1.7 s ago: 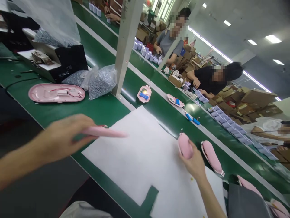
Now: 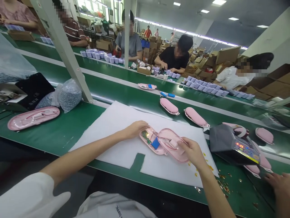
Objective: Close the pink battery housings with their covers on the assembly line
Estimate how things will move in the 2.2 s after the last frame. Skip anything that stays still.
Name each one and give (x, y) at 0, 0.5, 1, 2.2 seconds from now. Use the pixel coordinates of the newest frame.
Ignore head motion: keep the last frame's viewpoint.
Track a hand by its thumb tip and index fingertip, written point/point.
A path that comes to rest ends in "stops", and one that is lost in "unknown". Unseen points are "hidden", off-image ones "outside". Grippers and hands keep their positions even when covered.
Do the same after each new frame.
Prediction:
pink oval cover with wires: (173, 144) (156, 134) (149, 128) (153, 130)
left hand: (147, 128)/(150, 131) (147, 128)/(145, 129) (146, 128)/(144, 125) (145, 128)/(141, 129)
right hand: (178, 141)/(177, 145) (160, 129)/(159, 131) (149, 127)/(151, 127) (242, 159)/(237, 163)

